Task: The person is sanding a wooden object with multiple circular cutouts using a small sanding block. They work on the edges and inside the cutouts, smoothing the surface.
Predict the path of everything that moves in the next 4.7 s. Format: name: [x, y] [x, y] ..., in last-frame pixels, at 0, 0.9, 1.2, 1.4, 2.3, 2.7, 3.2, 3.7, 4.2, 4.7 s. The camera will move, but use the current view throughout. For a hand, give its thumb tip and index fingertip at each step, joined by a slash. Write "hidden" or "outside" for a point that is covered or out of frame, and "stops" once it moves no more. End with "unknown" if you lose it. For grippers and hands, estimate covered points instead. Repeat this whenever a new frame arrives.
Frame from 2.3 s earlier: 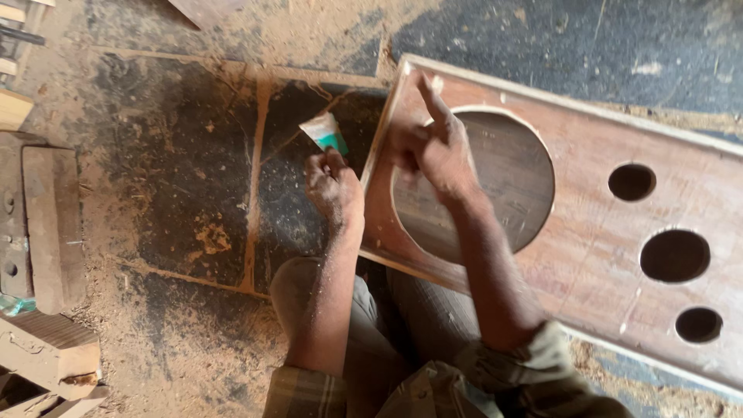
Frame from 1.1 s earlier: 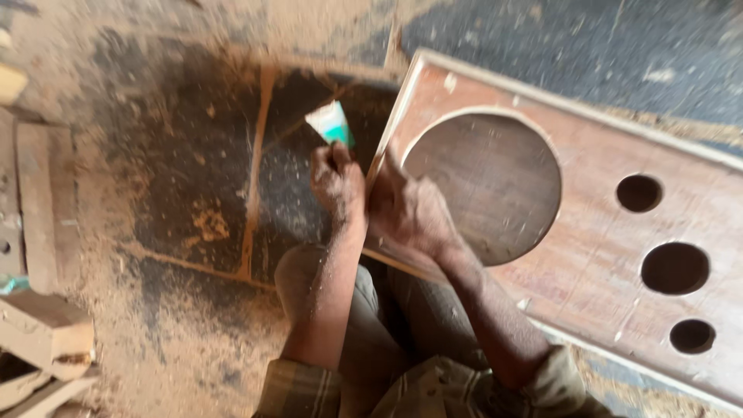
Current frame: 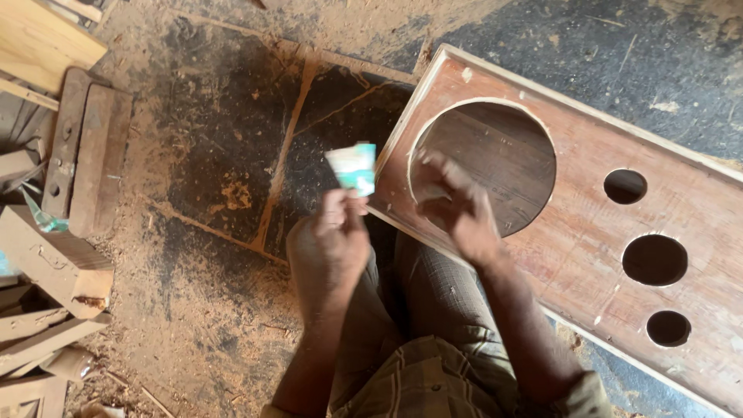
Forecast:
green plastic putty scraper: [353, 168] [288, 225] [292, 211] [343, 195] [335, 206] [312, 217] [311, 228] [310, 235] [362, 228] [318, 236]
left hand: [353, 201]/[351, 201] [295, 242]/[302, 240] [298, 232]/[305, 229] [339, 221]/[343, 216] [334, 227]/[343, 224] [315, 235]/[322, 233] [314, 245]/[318, 244] [310, 250]/[316, 251] [357, 249]/[359, 247] [318, 252]/[325, 254]
right hand: [426, 205]/[429, 135] [448, 120]/[458, 117] [397, 230]/[393, 205] [421, 219]/[422, 218] [425, 240]/[426, 187] [391, 241]/[393, 204] [374, 243]/[388, 208] [403, 270]/[404, 218] [392, 267]/[384, 205] [393, 248]/[391, 196]

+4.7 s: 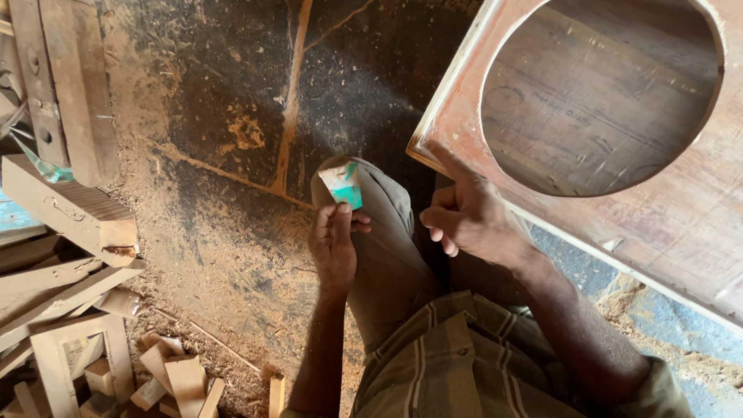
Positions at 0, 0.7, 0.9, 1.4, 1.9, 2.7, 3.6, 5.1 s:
right hand: [431, 219]/[434, 140] [440, 211]/[434, 141] [412, 217]/[423, 147] [401, 248]/[391, 174] [414, 224]/[399, 165] [405, 225]/[403, 151] [441, 224]/[468, 165] [493, 193]/[466, 182]

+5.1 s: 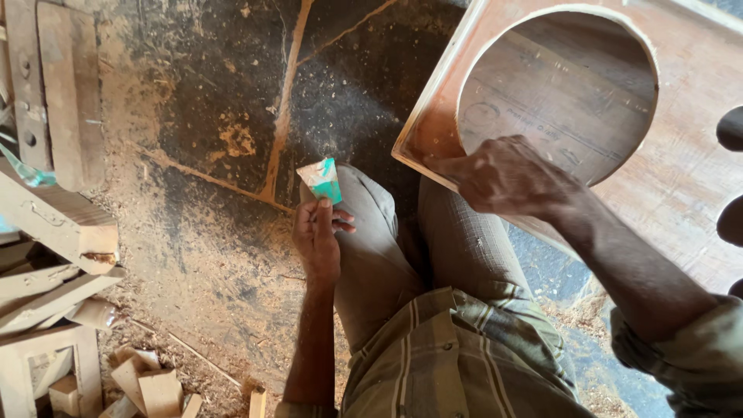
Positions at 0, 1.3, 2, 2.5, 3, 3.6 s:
green plastic putty scraper: [322, 181] [306, 195] [299, 193] [307, 187] [412, 212] [432, 213]
left hand: [323, 202]/[332, 206] [315, 228]/[315, 205] [307, 222]/[315, 202] [313, 216]/[324, 208] [394, 239]/[404, 241] [415, 243]/[418, 246]
right hand: [473, 182]/[447, 173] [420, 208]/[405, 155] [407, 220]/[402, 166] [495, 265]/[484, 211] [458, 281]/[490, 218] [440, 317]/[443, 252]

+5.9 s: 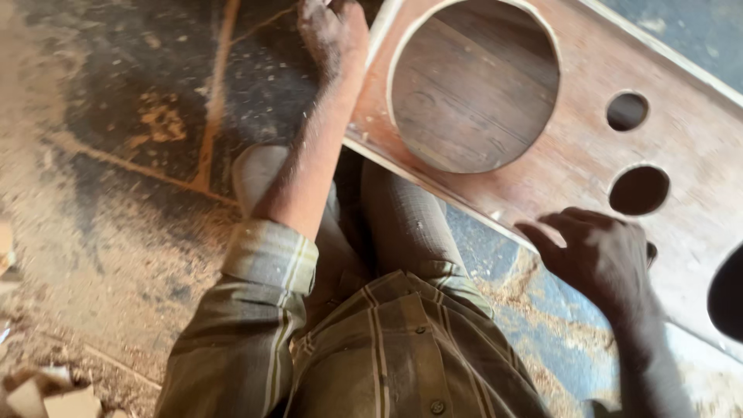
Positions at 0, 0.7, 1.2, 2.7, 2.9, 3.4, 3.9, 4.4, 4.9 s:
green plastic putty scraper: hidden [465, 144] outside outside outside outside [504, 29] [496, 62] [477, 63]
right hand: [521, 238]/[541, 229] [507, 169]/[476, 157] outside outside outside [593, 17]/outside [592, 1]/outside outside [489, 29]/[488, 23]

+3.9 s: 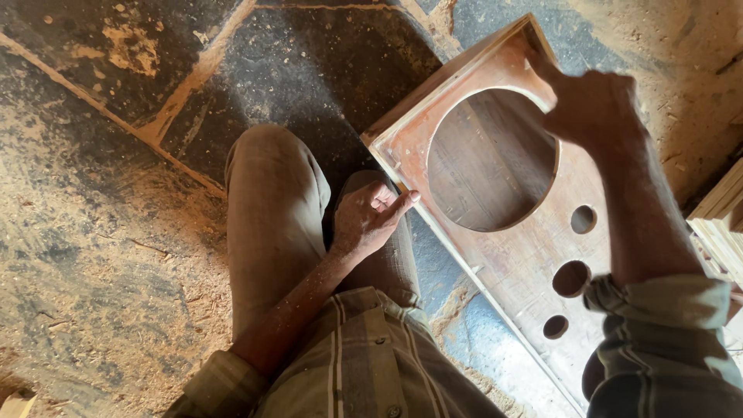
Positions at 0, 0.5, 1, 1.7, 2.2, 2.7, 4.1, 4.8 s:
green plastic putty scraper: [506, 113] [497, 135] [477, 131] hidden hidden hidden [438, 202] [451, 164]
left hand: [412, 201]/[403, 194] [417, 195]/[396, 209] [409, 194]/[389, 208] [411, 200]/[400, 194] [405, 193]/[401, 185] [405, 198]/[408, 188] [346, 192]/[335, 180] [334, 170]/[324, 157]
right hand: [561, 111]/[532, 54] [539, 79]/[521, 62] [492, 110]/[490, 105] [459, 82]/[455, 102] [412, 132]/[397, 131] [437, 168]/[425, 172] [437, 237]/[435, 209] [468, 188]/[458, 181]

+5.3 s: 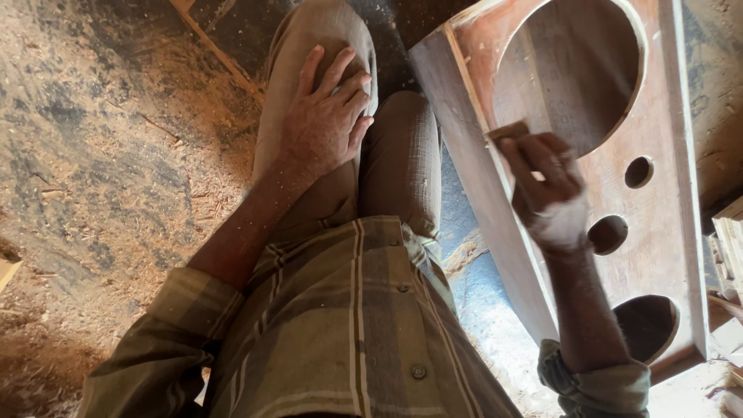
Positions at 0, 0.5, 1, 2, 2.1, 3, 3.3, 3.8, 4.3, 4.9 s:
green plastic putty scraper: [509, 134] [530, 138] [541, 147] [562, 166] [590, 199] [549, 255] [494, 239] [581, 287] [572, 300] [592, 311]
left hand: [372, 120]/[361, 96] [368, 117]/[358, 99] [370, 120]/[361, 110] [373, 119]/[364, 112] [380, 118]/[375, 110] [502, 84]/[487, 73] [511, 87]/[485, 76] [501, 74]/[467, 73] stops
right hand: [514, 153]/[506, 145] [534, 158]/[524, 148] [471, 200]/[479, 198] [573, 185]/[569, 175] [591, 215]/[593, 202] [534, 259]/[542, 255] [483, 249]/[488, 240] [570, 293]/[568, 290] [557, 307]/[559, 307] [591, 320]/[579, 320]

